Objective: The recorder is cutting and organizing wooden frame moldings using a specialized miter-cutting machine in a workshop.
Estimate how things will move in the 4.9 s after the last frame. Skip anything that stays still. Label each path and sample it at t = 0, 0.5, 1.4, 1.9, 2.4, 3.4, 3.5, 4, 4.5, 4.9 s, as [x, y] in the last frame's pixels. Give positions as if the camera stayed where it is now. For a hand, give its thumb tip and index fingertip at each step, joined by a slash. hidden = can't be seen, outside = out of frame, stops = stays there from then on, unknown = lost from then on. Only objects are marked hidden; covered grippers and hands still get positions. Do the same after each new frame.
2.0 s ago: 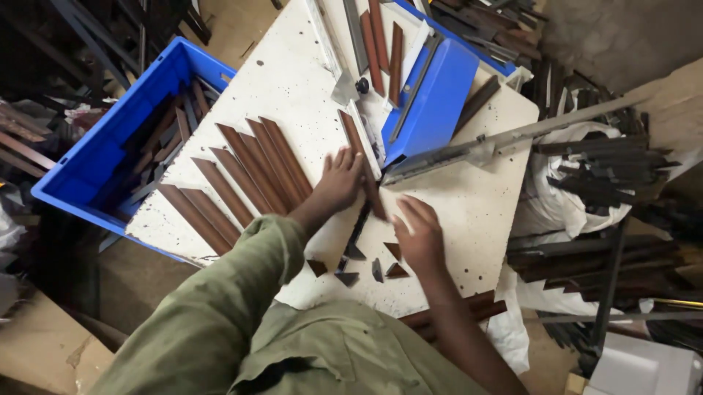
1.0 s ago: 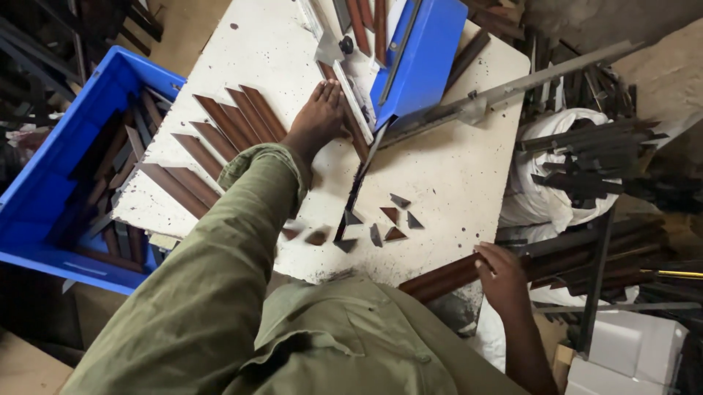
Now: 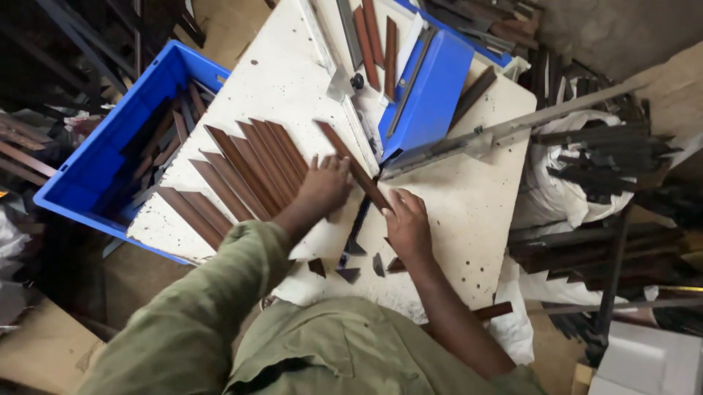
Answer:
short brown molding piece: [357, 170] [367, 142] [365, 137] [300, 134] [294, 127] [294, 127] [294, 127] hidden hidden hidden
short brown molding piece: [479, 315] [479, 315] [462, 281] [378, 169] [363, 148] [361, 149] [352, 153] [289, 164] hidden hidden
bunch of mitered molding pieces: [244, 179] [244, 179] [244, 179] [244, 179] [244, 179] [244, 179] [244, 179] [234, 207] [255, 170] [233, 166]
left hand: [352, 181]/[346, 155] [359, 165]/[360, 125] [355, 127]/[362, 127] [329, 164]/[338, 149] [345, 149]/[359, 123] [355, 134]/[359, 129] [347, 142]/[349, 136] [211, 190]/[211, 164] [252, 149]/[225, 145] [238, 158]/[220, 136]
right hand: [392, 212]/[395, 193] [497, 288]/[504, 277] [491, 292]/[486, 275] [403, 210]/[408, 188] [468, 262]/[478, 245] [499, 262]/[505, 248] [490, 268]/[494, 254] [383, 227]/[379, 211] [259, 158]/[277, 153] [258, 139]/[247, 150]

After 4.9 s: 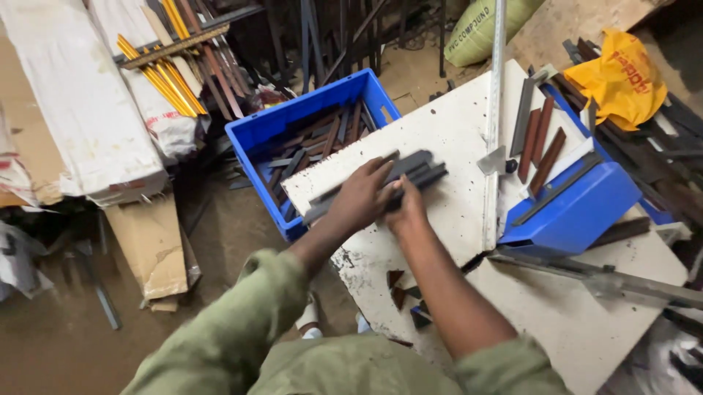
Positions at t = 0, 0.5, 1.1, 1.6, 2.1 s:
bunch of mitered molding pieces: [382, 187] [325, 132] hidden hidden hidden
small triangular offcuts: [409, 298] [393, 293] hidden hidden hidden
left hand: [396, 186]/[392, 160] [259, 263]/[257, 249] [336, 283]/[343, 268] [306, 321]/[312, 303] outside
right hand: [403, 173]/[385, 175] [350, 202]/[372, 175] [500, 378]/[509, 369] [461, 378]/[477, 357] outside

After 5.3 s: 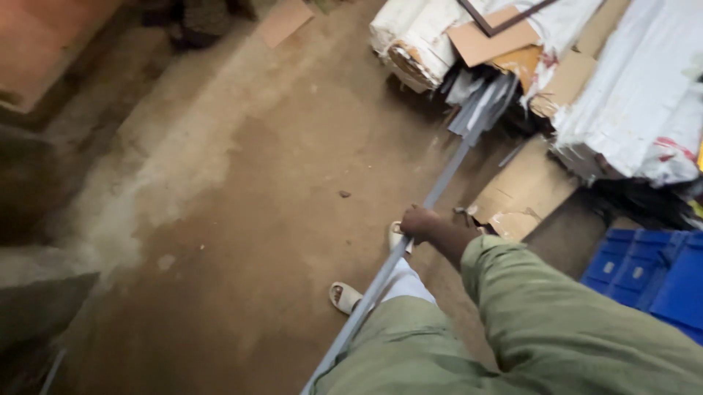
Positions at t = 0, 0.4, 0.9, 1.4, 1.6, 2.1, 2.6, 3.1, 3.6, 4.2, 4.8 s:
long brown molding strip: [404, 244] [361, 281] [273, 326] [336, 368] [354, 364] outside outside outside outside outside outside
right hand: [416, 250]/[392, 237] outside [411, 318]/[428, 322] outside outside outside outside outside outside outside outside

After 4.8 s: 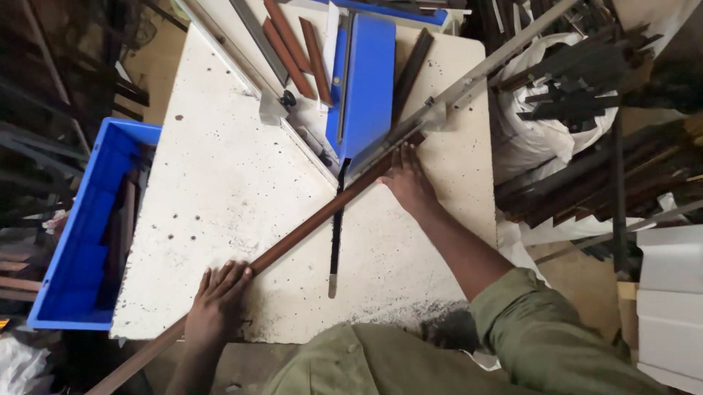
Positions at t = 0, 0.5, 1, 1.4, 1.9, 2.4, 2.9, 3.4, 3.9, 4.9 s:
long brown molding strip: [264, 261] [226, 276] [192, 312] [222, 317] [250, 273] [238, 275] [217, 286] [192, 325] [267, 327] [230, 287]
short brown molding piece: hidden hidden [388, 203] [417, 274] stops
short brown molding piece: hidden hidden hidden hidden hidden hidden hidden [389, 208] [413, 275] [413, 275]
left hand: [241, 300]/[247, 266] [245, 298]/[252, 256] [241, 295]/[249, 264] [281, 282]/[299, 261] [233, 303]/[237, 283] [240, 286]/[248, 267] [241, 279]/[249, 263] [240, 296]/[248, 281] [319, 289]/[327, 273] [242, 288]/[248, 276]
right hand: [378, 180]/[400, 146] [382, 176]/[404, 144] [386, 212]/[389, 177] [343, 249]/[338, 218] [384, 179]/[394, 155] [390, 169]/[400, 146] [384, 181]/[395, 148] [361, 215]/[370, 202] [364, 246]/[355, 227] [381, 181]/[396, 159]

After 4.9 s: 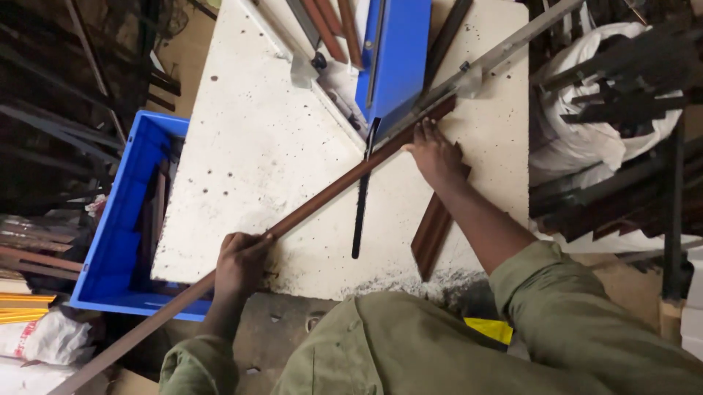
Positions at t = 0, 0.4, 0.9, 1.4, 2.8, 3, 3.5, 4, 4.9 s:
long brown molding strip: [255, 247] [243, 251] [224, 292] [277, 237] [219, 274] [224, 282] [281, 240] [280, 230] [220, 277]
short brown molding piece: hidden [414, 138] [437, 239] [454, 239] stops
short brown molding piece: hidden hidden hidden hidden [424, 160] [438, 224] stops
left hand: [266, 248]/[272, 236] [268, 246]/[273, 234] [290, 254]/[295, 245] [272, 252]/[278, 235] [278, 244]/[282, 230] [291, 248]/[295, 240] [270, 260]/[275, 242] [265, 254]/[270, 238] [273, 247]/[277, 236]
right hand: [404, 147]/[421, 124] [411, 149]/[422, 126] [422, 222]/[424, 211] [417, 154]/[414, 124] [402, 170]/[408, 154] [412, 218]/[421, 220] [406, 162]/[410, 138] [403, 146]/[412, 117] [408, 178]/[411, 164]

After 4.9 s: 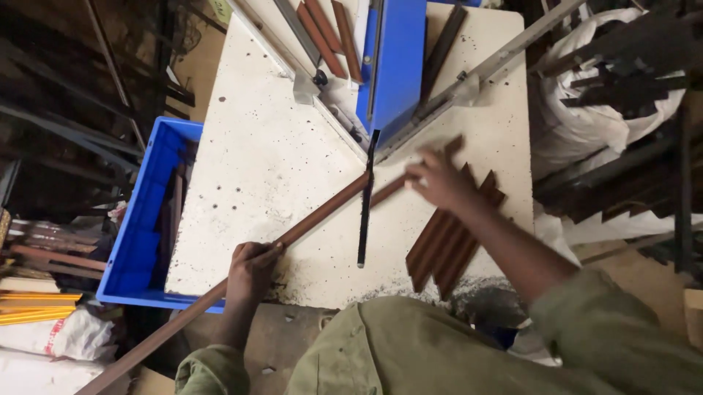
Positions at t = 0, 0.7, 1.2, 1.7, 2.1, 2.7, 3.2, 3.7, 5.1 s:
long brown molding strip: [228, 285] [286, 251] [279, 244] [261, 250] [226, 288] [292, 250] [285, 239] [257, 254] [289, 244]
short brown molding piece: [416, 172] [432, 224] stops
short brown molding piece: hidden hidden hidden [412, 138] [420, 194] [427, 214] stops
short brown molding piece: hidden hidden hidden hidden hidden hidden hidden [408, 139] [429, 201]
left hand: [279, 255]/[283, 244] [290, 255]/[294, 243] [275, 258]/[278, 245] [280, 247]/[282, 236] [279, 257]/[281, 247] [301, 251]/[302, 240] [278, 252]/[276, 238] [277, 249]/[272, 237] [284, 257]/[290, 240]
right hand: [409, 185]/[412, 172] [403, 174]/[405, 149] [403, 155]/[422, 126] [411, 151]/[427, 142] [407, 206]/[407, 198] [407, 169]/[421, 141] [413, 149]/[428, 124] [406, 137]/[420, 128] [405, 161]/[423, 132]

